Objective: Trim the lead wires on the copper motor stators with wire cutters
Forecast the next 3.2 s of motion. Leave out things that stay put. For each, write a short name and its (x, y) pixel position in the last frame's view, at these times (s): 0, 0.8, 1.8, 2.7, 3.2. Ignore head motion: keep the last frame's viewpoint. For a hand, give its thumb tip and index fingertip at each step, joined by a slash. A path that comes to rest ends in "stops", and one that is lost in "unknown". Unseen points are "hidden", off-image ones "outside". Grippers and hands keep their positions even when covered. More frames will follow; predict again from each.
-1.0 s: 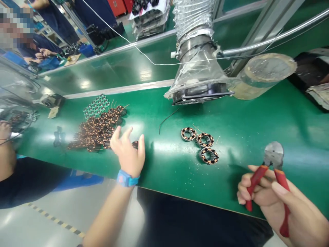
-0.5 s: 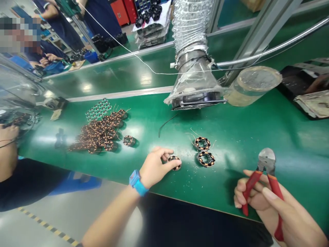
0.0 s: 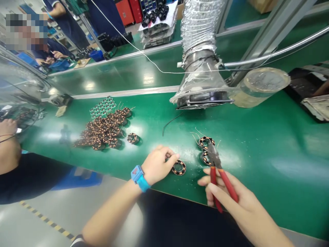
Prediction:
red-handled wire cutters: (218, 174) (217, 161) (216, 184) (214, 185) (214, 186)
copper-wound motor stator: (178, 167) (184, 172) (180, 171) stops
left hand: (181, 157)/(177, 158) (195, 166)/(194, 163) (194, 164)/(195, 165) stops
right hand: (210, 179)/(203, 174) (206, 166)/(201, 157) (216, 194)/(211, 175) (213, 191)/(202, 186) (212, 193)/(204, 184)

